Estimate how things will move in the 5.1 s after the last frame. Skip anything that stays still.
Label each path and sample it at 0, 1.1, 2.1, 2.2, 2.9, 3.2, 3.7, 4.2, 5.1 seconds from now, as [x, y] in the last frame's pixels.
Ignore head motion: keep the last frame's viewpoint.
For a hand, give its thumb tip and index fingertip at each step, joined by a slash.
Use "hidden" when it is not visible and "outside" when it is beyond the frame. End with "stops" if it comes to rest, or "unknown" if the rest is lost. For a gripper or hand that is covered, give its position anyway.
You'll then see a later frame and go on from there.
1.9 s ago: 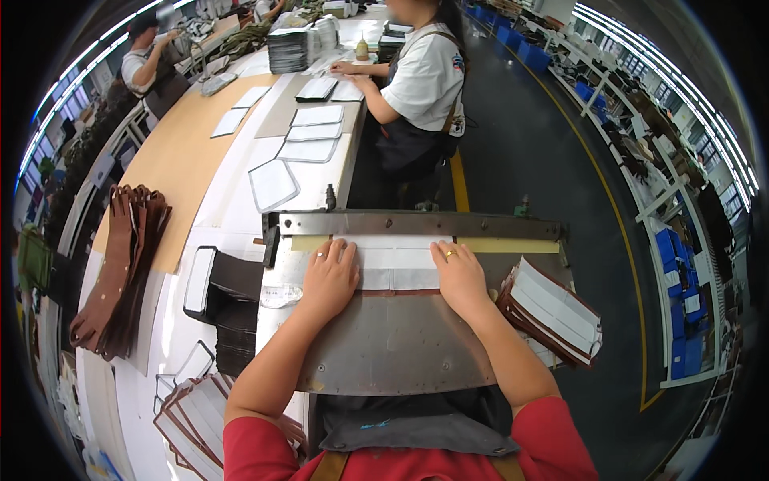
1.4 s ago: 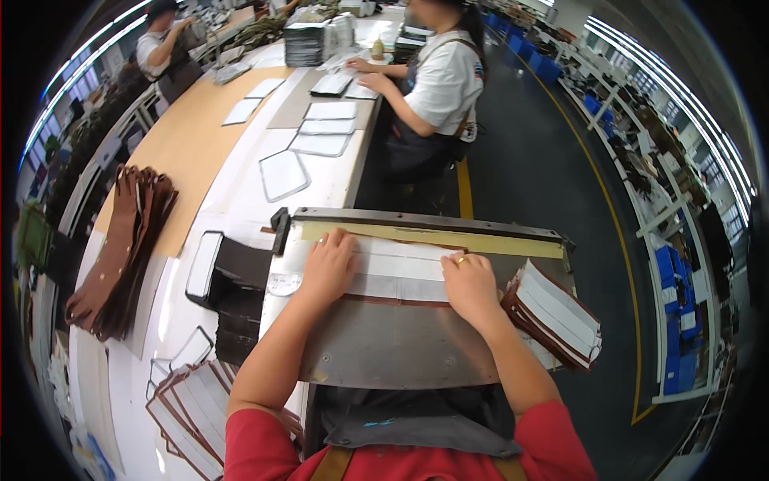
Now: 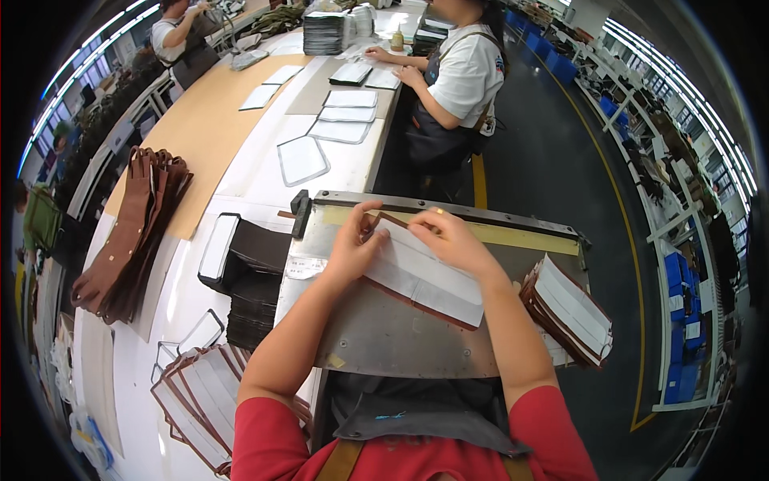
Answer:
white panel with brown leather edges: [421, 272] [405, 251] [423, 244] [424, 244] [436, 241] [438, 240] [432, 242] [428, 250] [449, 254]
left hand: [385, 234]/[381, 205] [348, 215]/[343, 194] [393, 253]/[393, 230] [393, 253]/[394, 228] [405, 243]/[407, 220] [403, 246]/[409, 226] [402, 247]/[410, 229] [388, 242]/[385, 211] [381, 238]/[380, 215]
right hand: [413, 233]/[416, 233] [462, 249]/[468, 249] [449, 261]/[449, 238] [448, 259]/[449, 236] [456, 253]/[455, 231] [455, 256]/[450, 236] [456, 257]/[450, 237] [404, 233]/[398, 218] [486, 258]/[496, 253]

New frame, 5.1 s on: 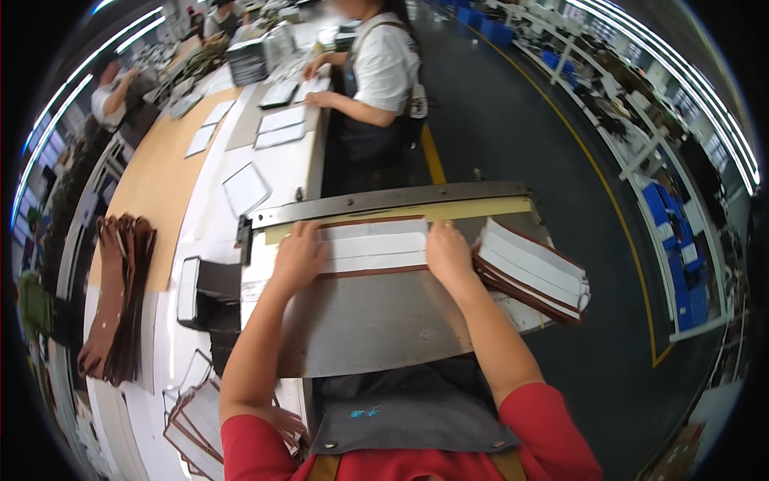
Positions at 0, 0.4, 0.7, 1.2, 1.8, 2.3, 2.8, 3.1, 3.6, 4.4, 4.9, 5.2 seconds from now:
white panel with brown leather edges: [376, 245] [386, 250] [505, 249] [523, 261] [310, 464] outside outside outside outside hidden hidden hidden
small stack of brown-edged white panels: [531, 269] [531, 269] [531, 269] [520, 270] [313, 447] outside outside outside outside hidden hidden hidden
fanned stack of brown-edged white panels: [207, 423] [207, 423] [207, 423] [207, 423] [207, 423] [207, 423] [207, 423] [231, 430] [226, 423] [158, 424] [312, 326] [304, 323]
left hand: [321, 246]/[316, 225] [306, 244]/[301, 222] [342, 290]/[343, 269] [490, 377]/[493, 371] [336, 429]/[319, 400] outside outside [269, 474]/[246, 471] [285, 433]/[242, 442] unknown
right hand: [429, 238]/[439, 230] [413, 235]/[418, 223] [571, 250]/[576, 242] [538, 247]/[536, 237] [311, 390]/[297, 368] [262, 452]/[246, 436] [283, 437]/[267, 428] [301, 453]/[257, 443] [287, 447]/[251, 422] [332, 362]/[308, 361] [410, 266]/[403, 254] [370, 248]/[361, 230]

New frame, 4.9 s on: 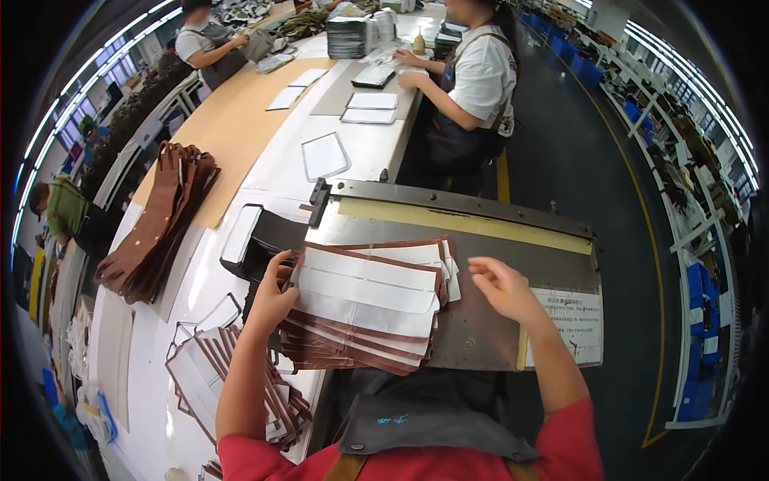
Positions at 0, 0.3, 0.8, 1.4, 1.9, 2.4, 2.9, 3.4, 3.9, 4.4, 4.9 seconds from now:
fanned stack of brown-edged white panels: [364, 303] [358, 298] [346, 305] stops
left hand: [293, 293]/[290, 253] [285, 295]/[288, 252] [348, 247]/[347, 208] [411, 232]/[408, 213] [393, 226]/[395, 216] [392, 226]/[390, 214] [393, 224]/[396, 217] [391, 232]/[400, 223] [407, 228]/[413, 212] [417, 241]/[415, 214] [416, 244]/[417, 219]
right hand: [477, 273]/[472, 260] [443, 246]/[439, 226] [512, 227]/[515, 213] [500, 250]/[503, 228] [498, 253]/[500, 232] [493, 250]/[492, 234] [423, 223]/[410, 210] [413, 220]/[406, 216] [482, 250]/[479, 233] [487, 248]/[487, 227] [495, 254]/[489, 230]

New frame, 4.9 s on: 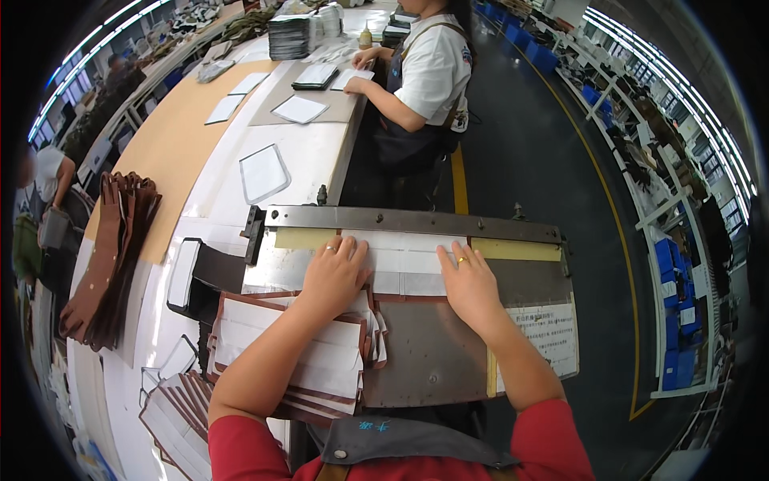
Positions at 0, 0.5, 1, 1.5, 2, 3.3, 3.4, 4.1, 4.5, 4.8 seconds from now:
white panel with brown leather edges: [404, 265] [404, 267] [407, 278] [415, 279] [434, 222] [401, 264] [400, 265] [402, 264] [431, 270] [522, 299]
left hand: [365, 271]/[363, 243] [364, 270]/[361, 246] [353, 262]/[351, 232] [353, 263]/[360, 244] [332, 215]/[321, 187] [375, 276]/[378, 247] [375, 276]/[378, 247] [357, 255]/[343, 229] [345, 265]/[330, 258] [339, 328]/[334, 314]
right hand: [453, 273]/[445, 247] [451, 277]/[443, 250] [374, 251]/[364, 234] [465, 266]/[468, 262] [471, 233]/[469, 232] [432, 264]/[428, 245] [424, 260]/[420, 241] [459, 245]/[457, 242] [500, 264]/[503, 268] [573, 303]/[578, 299]

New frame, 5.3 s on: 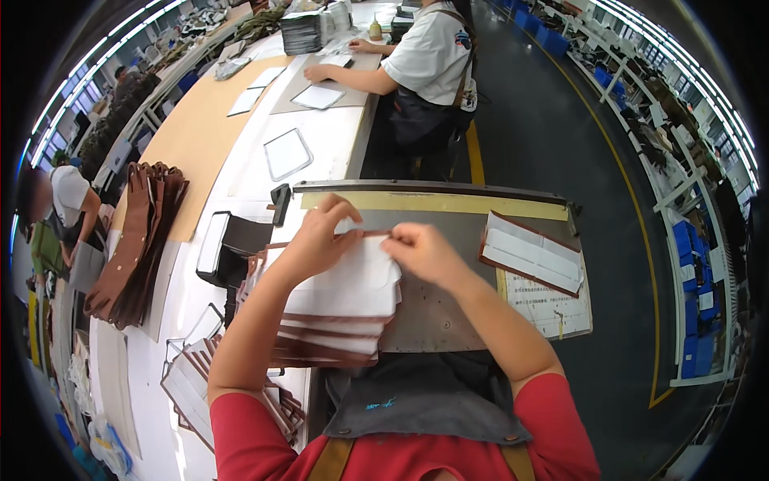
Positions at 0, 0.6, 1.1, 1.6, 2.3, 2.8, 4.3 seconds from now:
white panel with brown leather edges: [334, 267] [405, 229] [420, 224] [421, 222] [427, 225] [419, 229] [455, 155]
left hand: [358, 237]/[357, 224] [400, 316]/[397, 301] [392, 345]/[385, 334] [384, 224]/[368, 201] [381, 227]/[377, 204] [376, 228]/[375, 206] [354, 182]/[347, 167]
right hand: [384, 245]/[391, 251] [463, 197]/[470, 205] [477, 194]/[481, 203] [464, 221]/[464, 203] [467, 226]/[463, 207] [468, 232]/[462, 209] [482, 167]/[480, 173]

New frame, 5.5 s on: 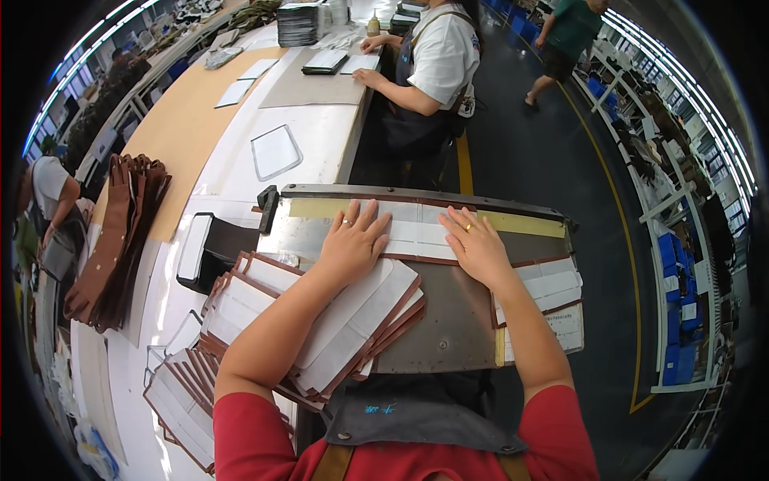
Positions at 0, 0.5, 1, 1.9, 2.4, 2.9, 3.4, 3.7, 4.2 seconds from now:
fanned stack of brown-edged white panels: [324, 322] [324, 322] [324, 322] [324, 322] [324, 322] [324, 322] [324, 322] [306, 327] [325, 331]
white panel with brown leather edges: [419, 232] [417, 233] [417, 231] [503, 240] [532, 289] [552, 306] stops
white panel with brown leather edges: [352, 319] [352, 319] [352, 319] [352, 319] [346, 314] [350, 319] [393, 258] [398, 261] [398, 242]
left hand: [384, 237]/[385, 213] [386, 238]/[387, 216] [374, 224]/[368, 198] [353, 237]/[339, 220] [337, 263]/[332, 247] [350, 258]/[349, 244] [386, 284]/[389, 273] [392, 365]/[391, 352] [367, 247]/[362, 223]
right hand: [450, 237]/[444, 217] [448, 237]/[443, 218] [398, 215]/[383, 203] [569, 234]/[565, 233] [538, 287]/[532, 270] [465, 279]/[467, 255] [446, 221]/[446, 224] [463, 215]/[461, 216] [463, 209]/[470, 201]

